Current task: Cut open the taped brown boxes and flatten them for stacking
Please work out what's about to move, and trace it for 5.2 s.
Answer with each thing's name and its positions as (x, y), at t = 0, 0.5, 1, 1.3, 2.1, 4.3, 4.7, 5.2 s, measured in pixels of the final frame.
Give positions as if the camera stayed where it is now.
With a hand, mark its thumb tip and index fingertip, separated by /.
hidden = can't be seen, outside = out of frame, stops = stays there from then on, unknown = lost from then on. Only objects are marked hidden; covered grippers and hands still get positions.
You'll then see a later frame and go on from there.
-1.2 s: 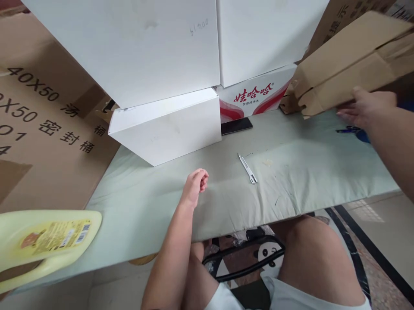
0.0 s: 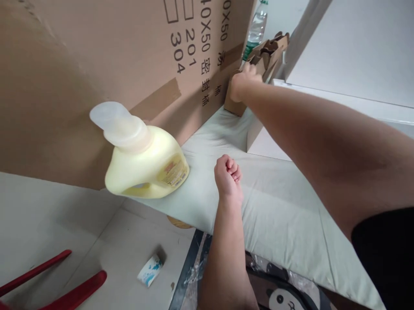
brown cardboard box: (241, 90) (232, 99) (339, 226) (398, 236) outside outside (401, 229) (390, 225)
left hand: (228, 154)/(225, 169) (204, 156)/(207, 174) (309, 171)/(290, 159) (372, 198)/(337, 155) (343, 180)/(332, 158) unknown
right hand: (210, 90)/(217, 87) (225, 113)/(222, 115) outside/(379, 285) outside unknown

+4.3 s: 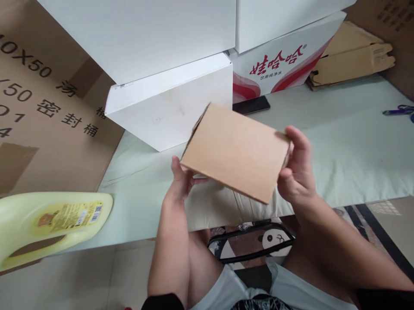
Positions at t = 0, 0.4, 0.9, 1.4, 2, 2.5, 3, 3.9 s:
brown cardboard box: (236, 153) (248, 164) (236, 168) (240, 167) (246, 165) (241, 163) (248, 163) (235, 138)
white utility knife: hidden hidden hidden (270, 149) (304, 172) (273, 175) hidden hidden
right hand: (278, 173)/(283, 123) (266, 156)/(262, 127) (256, 153)/(249, 150) (269, 150)/(266, 133) (270, 160)/(271, 154) (254, 168)/(254, 168) unknown

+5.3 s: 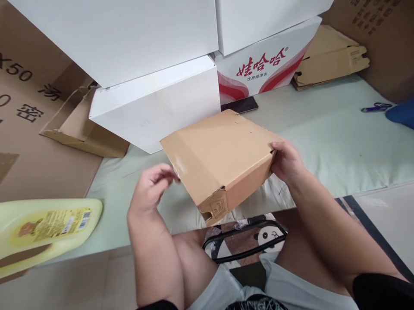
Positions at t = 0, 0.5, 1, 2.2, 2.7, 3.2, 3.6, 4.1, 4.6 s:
brown cardboard box: (220, 162) (216, 170) (206, 160) hidden hidden (314, 72) stops
right hand: (267, 145)/(262, 141) (264, 153)/(255, 145) (248, 152)/(250, 146) unknown

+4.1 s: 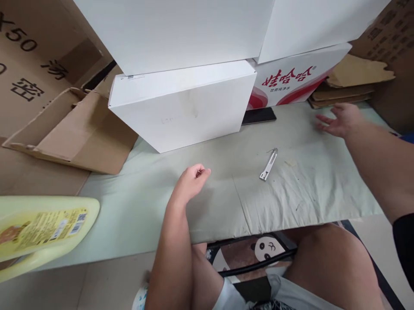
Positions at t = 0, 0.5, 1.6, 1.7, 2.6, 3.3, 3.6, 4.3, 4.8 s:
brown cardboard box: (78, 131) (78, 131) (155, 193) (185, 198) (231, 185) (236, 182) (239, 189) (238, 186) (244, 187)
left hand: (209, 171)/(201, 180) (169, 168)/(162, 182) outside (70, 208)/(75, 210) (203, 177)/(193, 145) (227, 171)/(197, 137) (225, 166)/(201, 138) (218, 164)/(221, 154) (250, 176)/(233, 158)
right hand: (332, 111)/(326, 104) (238, 165)/(233, 159) (149, 245)/(169, 242) (185, 263)/(206, 261) (235, 195)/(242, 200) (244, 206)/(229, 195) (266, 241)/(252, 208) (259, 215)/(256, 206) (293, 238)/(264, 223)

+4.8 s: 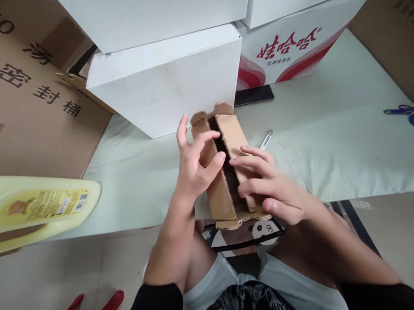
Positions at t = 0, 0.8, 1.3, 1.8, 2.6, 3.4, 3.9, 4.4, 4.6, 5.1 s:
brown cardboard box: (228, 168) (233, 165) (231, 161) (204, 106) (233, 103) (246, 173) (235, 167) (254, 159) (251, 159) (248, 159)
white utility knife: (266, 140) (266, 140) (265, 146) (262, 147) (274, 128) (284, 163) (335, 118) (316, 152) (309, 166) (284, 168)
left hand: (228, 154)/(213, 137) (217, 146)/(215, 131) (201, 143)/(211, 132) (156, 132)/(180, 131) (218, 143)/(209, 131) (214, 150)/(213, 159) (214, 155)/(216, 142) (232, 155)/(240, 151) (233, 154)/(239, 150) (251, 165)/(239, 148)
right hand: (261, 211)/(240, 200) (248, 209)/(231, 172) (263, 153)/(257, 151) (263, 145)/(253, 142) (275, 118)/(262, 103) (283, 152)/(248, 149) (345, 113)/(300, 111) unknown

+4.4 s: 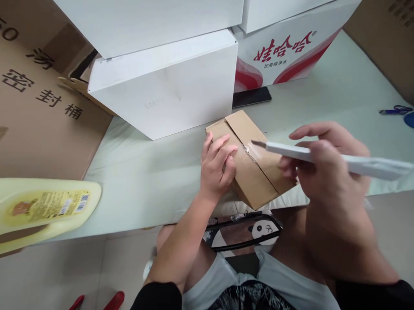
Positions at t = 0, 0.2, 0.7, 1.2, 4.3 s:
brown cardboard box: (251, 159) (248, 159) (245, 159) (248, 158) (207, 115)
white utility knife: (310, 153) (303, 166) (278, 168) (342, 143) hidden
left hand: (229, 156)/(237, 152) (230, 155)/(236, 151) (248, 166)/(237, 149) (234, 161)/(236, 149) (154, 142)/(158, 144)

